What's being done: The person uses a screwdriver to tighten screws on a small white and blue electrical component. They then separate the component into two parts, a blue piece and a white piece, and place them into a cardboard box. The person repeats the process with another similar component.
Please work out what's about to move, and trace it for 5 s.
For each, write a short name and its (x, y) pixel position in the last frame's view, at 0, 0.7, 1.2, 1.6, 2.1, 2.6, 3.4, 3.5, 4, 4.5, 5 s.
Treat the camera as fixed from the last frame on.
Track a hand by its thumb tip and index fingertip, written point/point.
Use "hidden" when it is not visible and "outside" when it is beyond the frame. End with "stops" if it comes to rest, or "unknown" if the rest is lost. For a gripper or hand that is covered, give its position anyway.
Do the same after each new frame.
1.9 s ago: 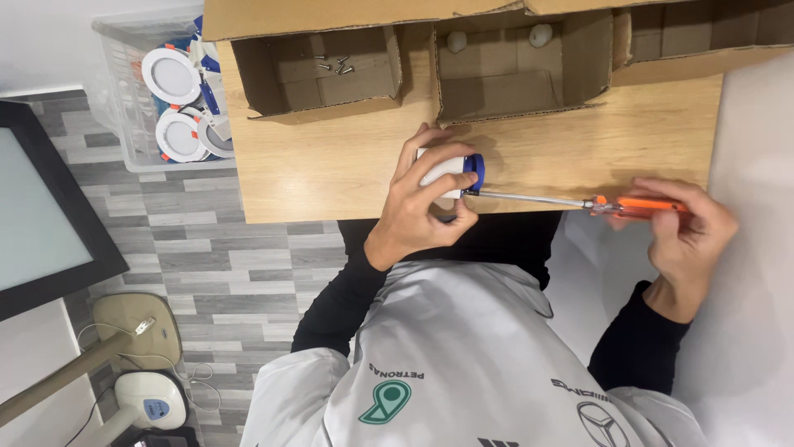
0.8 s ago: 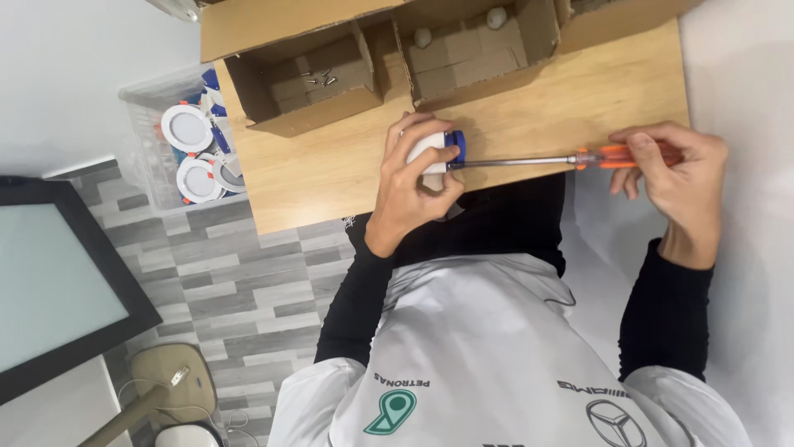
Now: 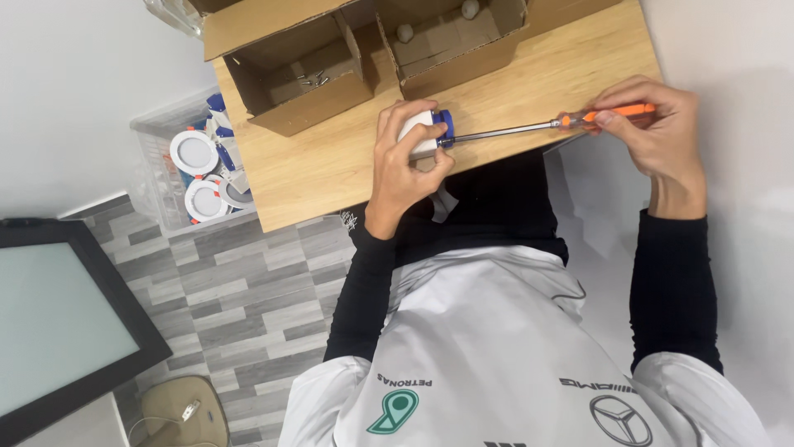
orange-handled screwdriver: (551, 124) (554, 118) (552, 125) (549, 124) (556, 135) (569, 143) (587, 118) (585, 116) (578, 118) (581, 124) (573, 129)
blue socket with hinged lid and black back: (444, 128) (446, 123) (444, 122) (440, 116) (436, 111) (427, 103) (424, 101) (424, 101) (426, 108) (425, 98) (428, 104)
white socket housing: (417, 133) (419, 130) (418, 131) (414, 127) (411, 122) (405, 118) (399, 108) (399, 108) (406, 123) (406, 113) (409, 119)
left hand: (436, 148)/(442, 136) (437, 145)/(443, 133) (438, 144)/(443, 131) (435, 142)/(440, 128) (437, 135)/(438, 127) (438, 125)/(432, 124) (287, 68)/(282, 79) (333, 85)/(331, 93) (444, 130)/(417, 105) (442, 125)/(421, 107) (433, 124)/(432, 112)
right hand: (593, 115)/(598, 108) (594, 113)/(610, 98) (591, 113)/(598, 107) (607, 94)/(583, 90) (599, 132)/(608, 119) (615, 143)/(625, 135) (634, 123)/(653, 102) (639, 120)/(660, 98) (645, 109)/(652, 96) (657, 101)/(652, 93) (645, 109)/(642, 98)

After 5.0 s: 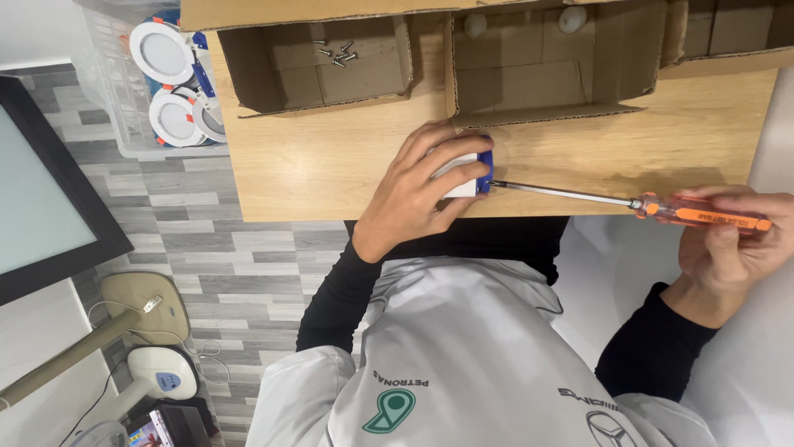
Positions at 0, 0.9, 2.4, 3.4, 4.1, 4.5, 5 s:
right hand: (724, 226)/(724, 202) (714, 215)/(689, 195) (684, 199)/(696, 191) (696, 190)/(688, 188) (672, 203)/(688, 194) (681, 198)/(684, 188) (694, 204)/(680, 181)

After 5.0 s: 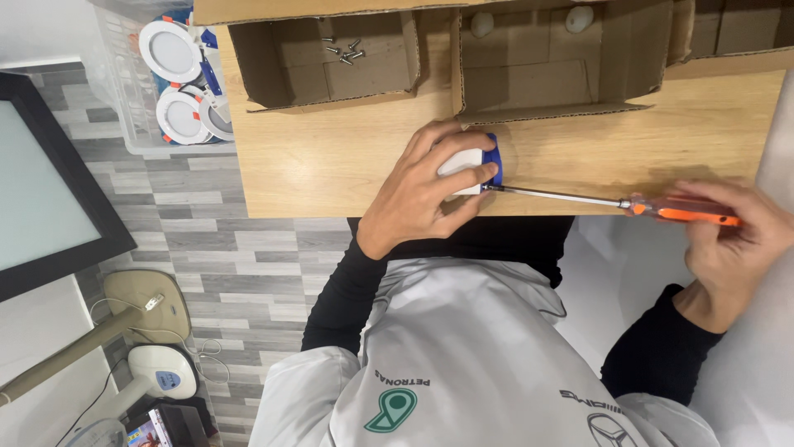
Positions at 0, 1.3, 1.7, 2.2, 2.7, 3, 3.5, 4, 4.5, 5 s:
orange-handled screwdriver: (619, 204) (620, 201) (630, 204) (638, 198) (642, 196) (653, 183) (623, 164) (592, 150) (608, 166) (635, 172)
blue socket with hinged lid and black back: (493, 161) (494, 162) (492, 162) (494, 165) (495, 166) (496, 172) (496, 172) (498, 165) (566, 229) (619, 242)
small silver screw: (484, 187) (483, 186) (487, 184) (499, 174) (498, 175) (475, 155) (434, 119) (387, 79) stops
left hand: (491, 190)/(492, 173) (484, 187)/(489, 177) (491, 183)/(486, 177) (501, 182)/(495, 176) (497, 180)/(500, 168) (433, 165)/(423, 159) (486, 218)/(463, 177) (502, 194)/(505, 146) (572, 271)/(617, 254) (632, 296)/(666, 208)
right hand: (698, 206)/(684, 183) (674, 219)/(696, 210) (682, 219)/(704, 231) (683, 216)/(714, 233) (689, 220)/(720, 233) (703, 213)/(734, 222) (671, 188)/(692, 180) (637, 160)/(656, 155) (625, 187)/(622, 166) (641, 209)/(638, 181)

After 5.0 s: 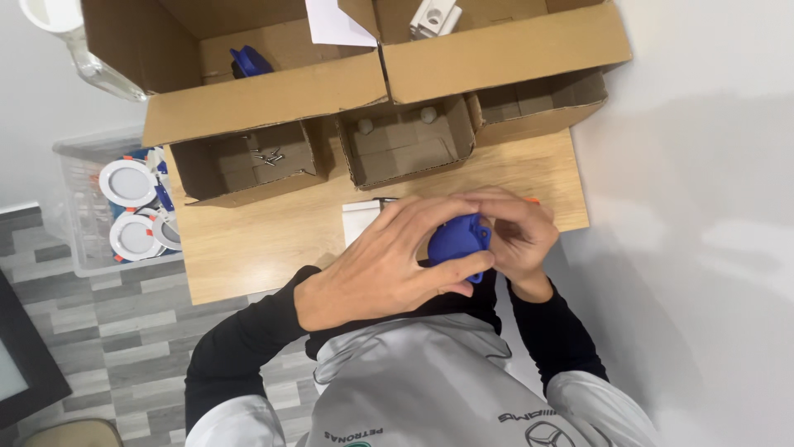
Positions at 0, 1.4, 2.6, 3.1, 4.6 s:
orange-handled screwdriver: (464, 200) (464, 207) (454, 66) (464, 47) (474, 67)
blue socket with hinged lid and black back: (460, 246) outside (115, 69) (180, 34) (176, 64)
left hand: (480, 283)/(479, 216) outside outside/(96, 9) outside (44, 12)/(156, 3)
right hand: (474, 223)/(470, 206) (428, 216)/(427, 204) (426, 28)/(368, 75) (437, 44)/(389, 59) (414, 25)/(381, 85)

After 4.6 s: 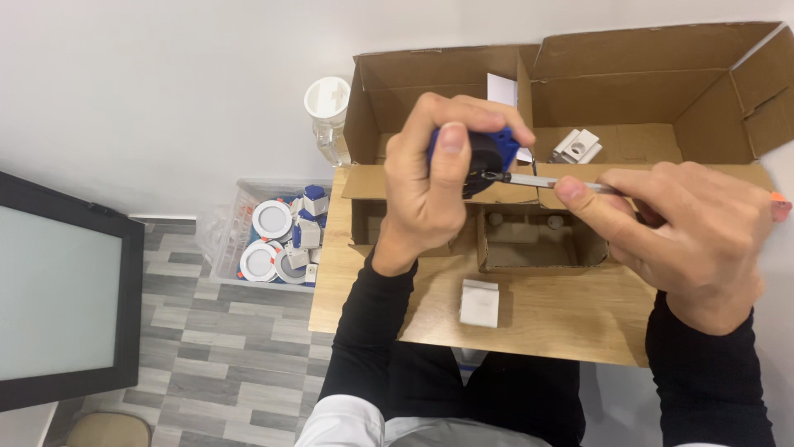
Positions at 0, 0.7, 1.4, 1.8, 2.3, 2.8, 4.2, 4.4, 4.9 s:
orange-handled screwdriver: (651, 195) (637, 197) (653, 220) (641, 213) (615, 207) (641, 207) (630, 170) (632, 171) (679, 157)
blue socket with hinged lid and black back: (478, 159) (483, 155) (468, 181) (492, 174) (486, 162) (449, 127) (547, 132) (554, 135) (537, 151)
left hand: (457, 129)/(494, 130) (471, 124)/(501, 130) (427, 152)/(471, 145) (461, 134)/(500, 143) (461, 125)/(499, 132) (426, 143)/(453, 94) (537, 178)/(583, 59) (555, 165)/(588, 62) (501, 117)/(604, 88)
right hand: (604, 159)/(569, 193) (594, 167)/(550, 187) (616, 188)/(578, 214) (607, 213)/(561, 202) (578, 179)/(542, 197) (594, 189)/(575, 171) (539, 164)/(583, 106) (545, 171)/(586, 114) (626, 186)/(594, 132)

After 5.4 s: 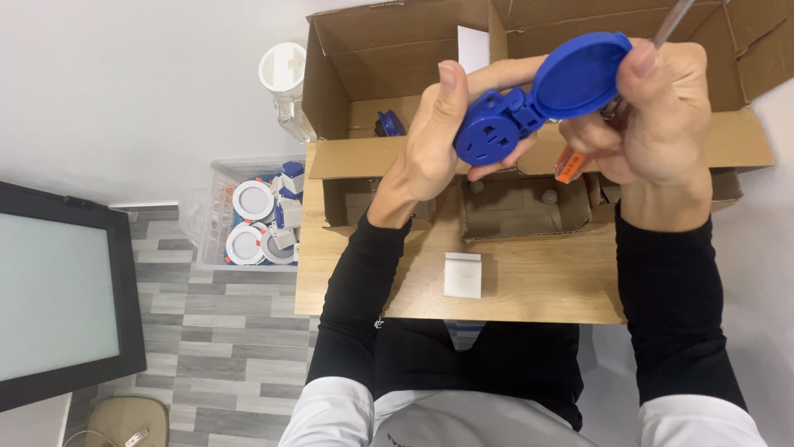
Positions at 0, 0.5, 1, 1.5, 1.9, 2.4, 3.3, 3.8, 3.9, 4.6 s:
orange-handled screwdriver: (633, 75) (651, 119) (596, 152) (620, 147) (617, 121) (622, 131) (626, 133) (590, 152) (582, 157) (492, 273)
blue socket with hinged lid and black back: (495, 128) (494, 137) (512, 125) (502, 118) (510, 118) (515, 97) (518, 77) (493, 93) (468, 92) (336, 86)
left hand: (451, 68)/(567, 64) (457, 92)/(571, 77) (487, 110)/(556, 48) (500, 129)/(541, 59) (530, 151)/(527, 49) (537, 168)/(506, 40) (516, 131)/(513, 20) (491, 130)/(495, 31) (477, 128)/(463, 23) (305, 49)/(356, 76)
right hand: (645, 51)/(566, 99) (617, 149)/(584, 142) (498, 183)/(543, 107) (529, 175)/(547, 102) (562, 116)/(557, 60) (545, 100)/(574, 59) (550, 86)/(574, 64) (560, 81)/(539, 106) (530, 100)/(533, 112) (448, 309)/(456, 278)

